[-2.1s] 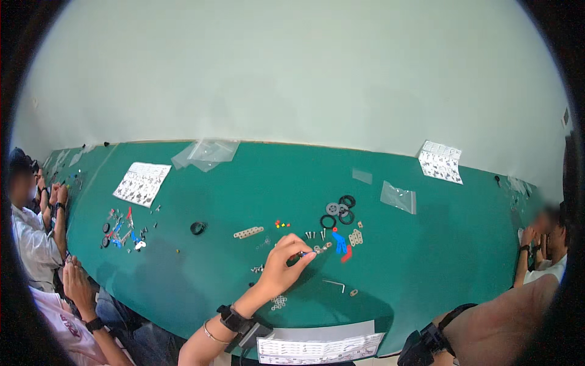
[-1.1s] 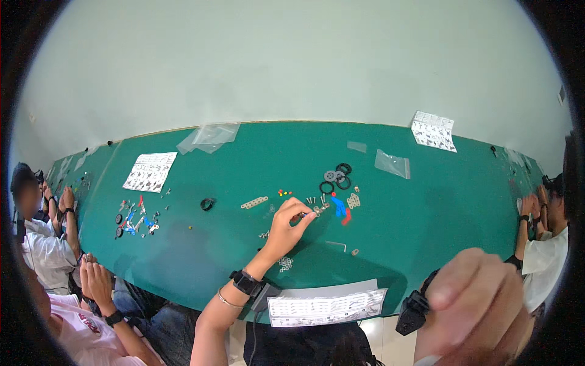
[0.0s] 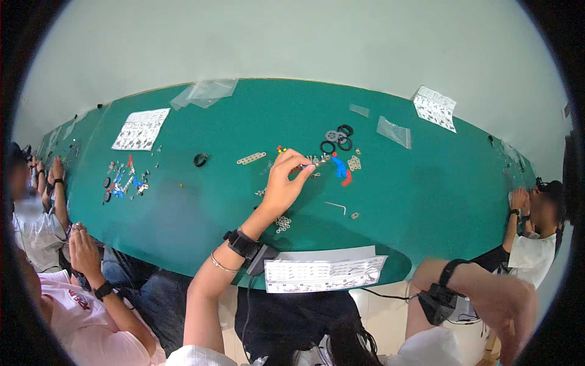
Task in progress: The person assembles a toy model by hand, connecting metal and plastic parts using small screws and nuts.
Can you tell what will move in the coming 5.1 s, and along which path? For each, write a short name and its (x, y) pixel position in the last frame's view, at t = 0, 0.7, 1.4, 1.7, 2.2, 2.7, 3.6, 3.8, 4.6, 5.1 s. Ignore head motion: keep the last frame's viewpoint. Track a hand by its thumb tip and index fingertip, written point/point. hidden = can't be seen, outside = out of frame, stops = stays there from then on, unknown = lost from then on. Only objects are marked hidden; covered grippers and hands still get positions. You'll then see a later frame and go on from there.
silver hex key: (337, 205) (337, 205) (324, 201) (324, 198) (327, 191) (318, 189) hidden hidden hidden hidden
left hand: (313, 168)/(310, 165) (308, 178)/(305, 176) (307, 175)/(304, 172) (308, 172)/(304, 169) (308, 173)/(305, 171) (310, 176)/(307, 174) (308, 172)/(304, 170) stops

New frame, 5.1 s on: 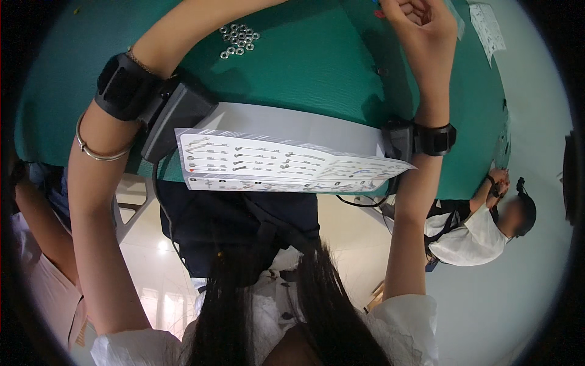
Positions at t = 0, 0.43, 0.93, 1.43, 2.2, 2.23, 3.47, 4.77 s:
right hand: outside outside outside outside outside outside outside outside/(375, 7)

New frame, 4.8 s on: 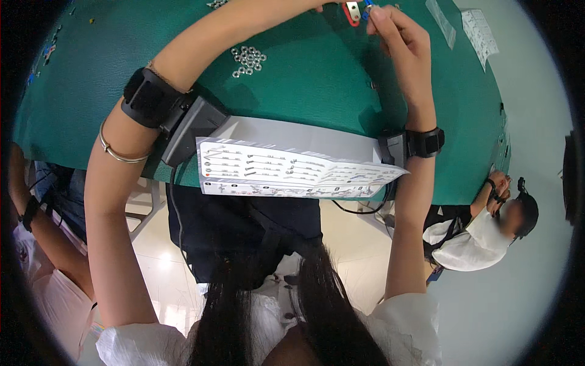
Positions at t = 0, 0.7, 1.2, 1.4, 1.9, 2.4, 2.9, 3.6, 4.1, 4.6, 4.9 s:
partly built metal toy model with red and blue pieces: (353, 10) (345, 17) (340, 21) (338, 23) (347, 19) (345, 3) (343, 12) stops
left hand: outside/(361, 0) outside outside outside (354, 11)/(356, 5) (358, 23)/(359, 9) (351, 1)/(352, 8) outside/(348, 6) outside/(353, 4) stops
right hand: (375, 14)/(365, 29) (363, 12)/(365, 35) (359, 12)/(363, 33) (360, 14)/(361, 27) (366, 14)/(363, 25) (369, 22)/(365, 34) (368, 20)/(367, 33) (365, 20)/(362, 28) (364, 22)/(359, 30) (363, 21)/(361, 28) (371, 17)/(369, 30)

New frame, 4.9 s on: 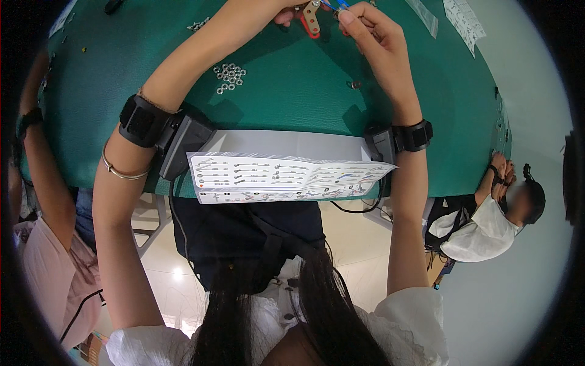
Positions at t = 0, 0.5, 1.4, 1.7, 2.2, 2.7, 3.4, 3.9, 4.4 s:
partly built metal toy model with red and blue pieces: (313, 13) (316, 14) (321, 11) (316, 11) (310, 16) (318, 16) (321, 21) (315, 16) (319, 11)
left hand: outside/(321, 12) outside/(322, 12) outside/(331, 5) outside/(324, 1) outside/(311, 0) outside/(317, 1) outside/(319, 5) (311, 26)/(319, 11) (312, 19)/(324, 1)
right hand: (341, 18)/(342, 31) (348, 14)/(346, 28) (357, 11)/(352, 25) (356, 8)/(350, 24) (343, 16)/(342, 33) (353, 8)/(347, 26) (349, 8)/(347, 25) (339, 17)/(339, 34) (343, 11)/(337, 24)

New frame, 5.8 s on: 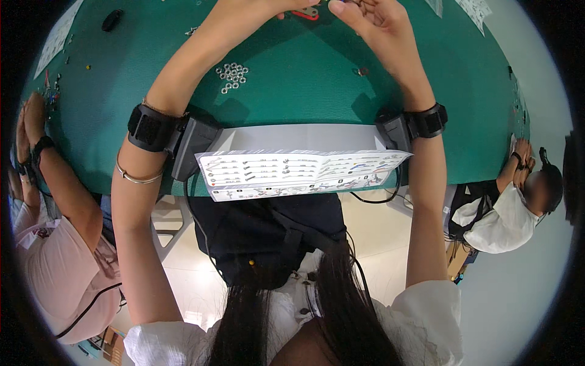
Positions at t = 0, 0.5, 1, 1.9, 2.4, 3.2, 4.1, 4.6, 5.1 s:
partly built metal toy model with red and blue pieces: (308, 10) (310, 11) (313, 4) (319, 6) (323, 7) (316, 7) stops
left hand: outside/(314, 4) outside/(317, 5) outside/(313, 0) outside/(315, 4) outside/(321, 1) (320, 23)/(319, 14) outside/(324, 12) (333, 14)/(333, 17) (325, 13)/(323, 18)
right hand: (329, 6)/(334, 4) (329, 10)/(333, 4) (333, 4)/(332, 2) (326, 11)/(333, 4) (329, 8)/(335, 4) (351, 13)/(347, 3) stops

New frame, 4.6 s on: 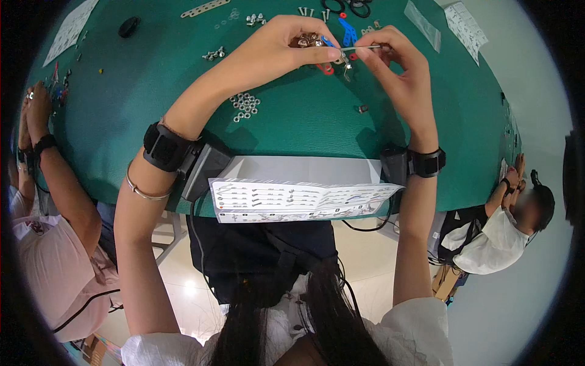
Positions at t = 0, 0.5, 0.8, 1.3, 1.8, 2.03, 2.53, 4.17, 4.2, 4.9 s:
silver hex key: (360, 48) (359, 48) (353, 50) (351, 48) (351, 50) (350, 51) (349, 51) (356, 48) stops
left hand: (341, 56)/(340, 58) (334, 53)/(330, 57) (335, 51)/(331, 55) (334, 47)/(331, 56) (331, 58)/(339, 55) (327, 60)/(333, 57) (333, 58)/(337, 57) (339, 61)/(345, 56) stops
right hand: (357, 54)/(357, 45) (359, 53)/(358, 44) (355, 55)/(353, 46) (351, 54)/(349, 45) (351, 55)/(350, 45) (350, 56)/(348, 45) (348, 56)/(347, 44) (362, 47)/(350, 42) (364, 46)/(351, 42) (377, 41)/(354, 33)

